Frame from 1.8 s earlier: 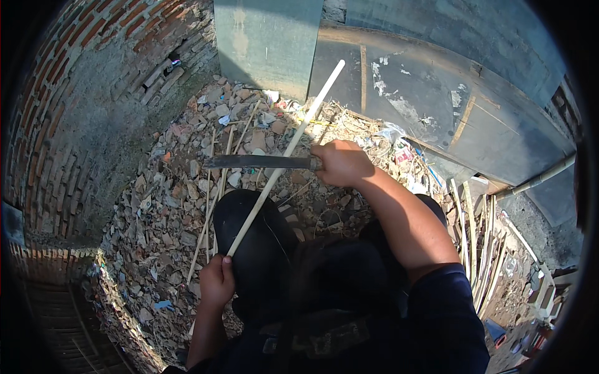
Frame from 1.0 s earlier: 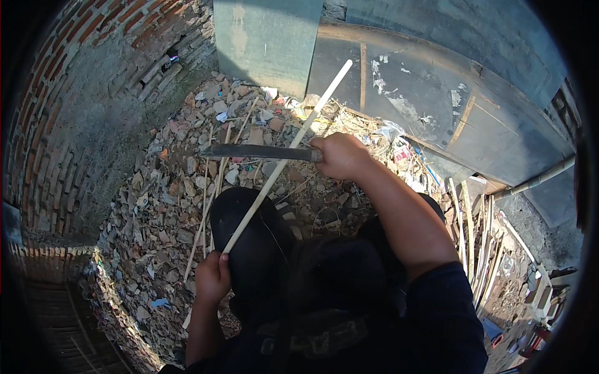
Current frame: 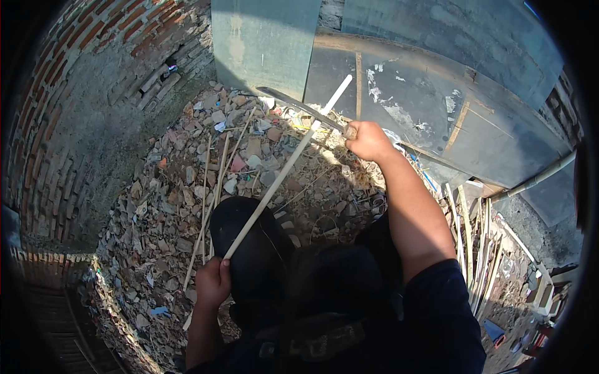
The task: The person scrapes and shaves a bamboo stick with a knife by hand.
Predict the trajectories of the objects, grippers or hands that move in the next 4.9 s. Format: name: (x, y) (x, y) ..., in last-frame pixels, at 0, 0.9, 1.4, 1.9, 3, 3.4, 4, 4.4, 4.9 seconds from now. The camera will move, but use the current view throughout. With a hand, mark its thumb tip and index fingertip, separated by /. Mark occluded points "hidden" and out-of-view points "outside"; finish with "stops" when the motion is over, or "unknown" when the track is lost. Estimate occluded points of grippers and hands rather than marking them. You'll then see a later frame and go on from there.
long pale bamboo stick: (275, 186) (260, 204) (258, 204) (259, 208) (251, 220) (245, 219) (243, 174) (250, 177) (262, 191)
long knife with wooden handle: (314, 113) (308, 137) (296, 137) (286, 165) (327, 110) (322, 112) (346, 85) (359, 66) (273, 170)
left hand: (225, 260)/(223, 269) (209, 284)/(209, 292) (207, 285)/(207, 290) (201, 286)/(202, 291) (197, 290)/(197, 297) (195, 290)/(195, 300) (205, 276)/(206, 287) (215, 270)/(217, 270) (220, 273)/(209, 273)
right hand: (347, 148)/(344, 136) (345, 152)/(342, 143) (341, 155)/(333, 141) (335, 161)/(327, 152) (359, 139)/(356, 124) (359, 140)/(356, 125) (356, 120)/(368, 110) (364, 111)/(377, 102) (314, 180)/(310, 166)

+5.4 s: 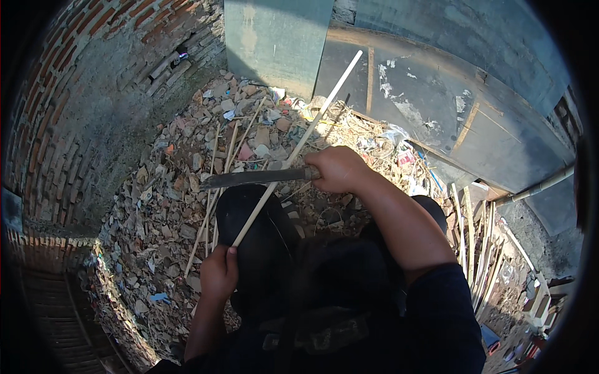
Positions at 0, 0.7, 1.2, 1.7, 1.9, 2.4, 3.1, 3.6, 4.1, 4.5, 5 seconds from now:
long pale bamboo stick: (285, 168) (280, 168) (282, 167) (284, 166) (285, 165) (283, 160) (273, 158) (274, 165) (278, 166) (278, 163) (276, 161)
long knife with wooden handle: (272, 176) (267, 178) (287, 145) (303, 125) (278, 163) (290, 141) (281, 145) (261, 175) (285, 146) (286, 139) (281, 138)
right hand: (317, 180)/(315, 165) (318, 175)/(316, 164) (324, 164)/(321, 151) (338, 152)/(338, 141) (326, 162)/(326, 151) (330, 153)/(331, 143) (322, 164)/(323, 153) (310, 178)/(309, 165) (319, 163)/(317, 152) stops

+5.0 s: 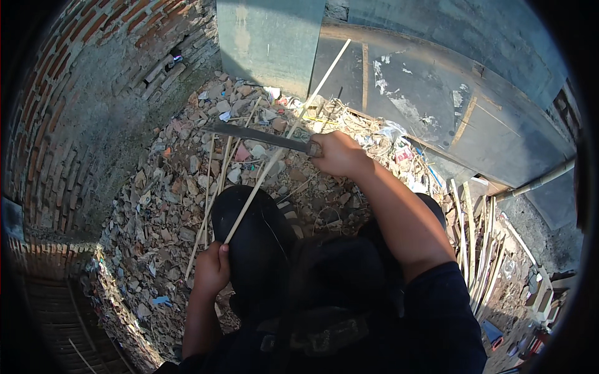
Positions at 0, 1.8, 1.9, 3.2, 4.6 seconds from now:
long pale bamboo stick: (271, 163) (285, 168) (285, 167) (291, 184) (300, 183)
long knife with wooden handle: (275, 140) (319, 106) (319, 108) (335, 114) (377, 81)
left hand: (225, 245)/(224, 254) (226, 247)/(224, 254) (226, 246)/(224, 254) (221, 268)/(220, 277) (220, 268)/(220, 276)
right hand: (316, 162)/(316, 150) (348, 138)/(347, 126) (352, 135)/(351, 123) (375, 139)/(376, 127) (415, 107)/(415, 97)

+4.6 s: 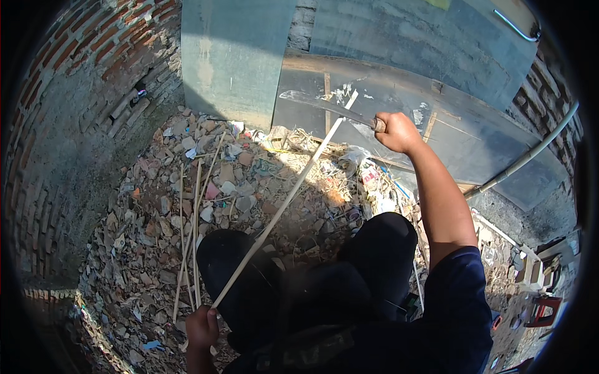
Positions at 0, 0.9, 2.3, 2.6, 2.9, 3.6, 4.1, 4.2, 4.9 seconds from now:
long pale bamboo stick: (277, 217) (255, 208) (254, 214) (253, 214) (254, 216) (259, 212) (262, 213) (259, 218) (239, 228)
long knife with wooden handle: (342, 111) (258, 196) (253, 186) (249, 193) (247, 203) (266, 170) (278, 159) (300, 136) (306, 136)
left hand: (213, 309)/(213, 316) (219, 306)/(216, 305) (219, 301)/(215, 306) (219, 303)/(216, 309) (216, 299)/(212, 306) (215, 298)/(211, 305) (209, 302)/(207, 309) (206, 304)/(204, 311) (191, 315)/(192, 324)
right hand: (380, 132)/(378, 123) (310, 202)/(304, 188) (296, 199)/(294, 189) (292, 205)/(294, 194) (293, 206)/(291, 195) (309, 187)/(310, 176) (326, 174)/(323, 161) (334, 161)/(333, 150) (339, 163)/(337, 153)

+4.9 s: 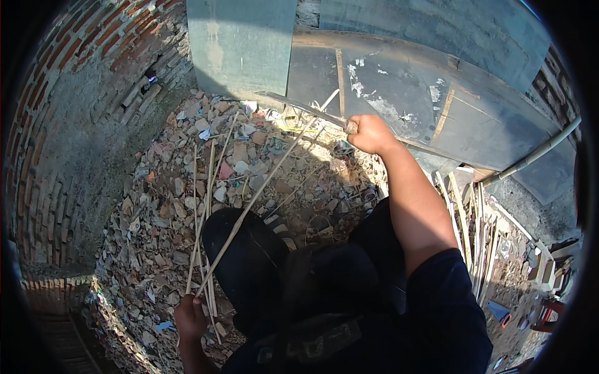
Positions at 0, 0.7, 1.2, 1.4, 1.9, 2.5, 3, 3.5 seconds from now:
long pale bamboo stick: (248, 208) (242, 207) (244, 152) (205, 86) (166, 19) (202, 39) (218, 145) (256, 149)
long knife with wooden handle: (315, 112) (307, 113) (383, 70) (361, 61) (318, 68) (315, 72) (306, 117) (334, 72)
left hand: (197, 296)/(198, 304) (191, 301)/(191, 311) (181, 273)/(187, 282) (169, 219)/(179, 226) (247, 99)/(255, 96) (245, 106)/(214, 87) (153, 153)/(149, 108) (187, 239)/(178, 242)
right hand: (351, 140)/(349, 130) (353, 134)/(349, 119) (369, 110)/(373, 112) (350, 108)/(354, 109) (320, 135)/(318, 125) (328, 143)/(333, 138) (351, 165)/(353, 155) (380, 122)/(381, 103)

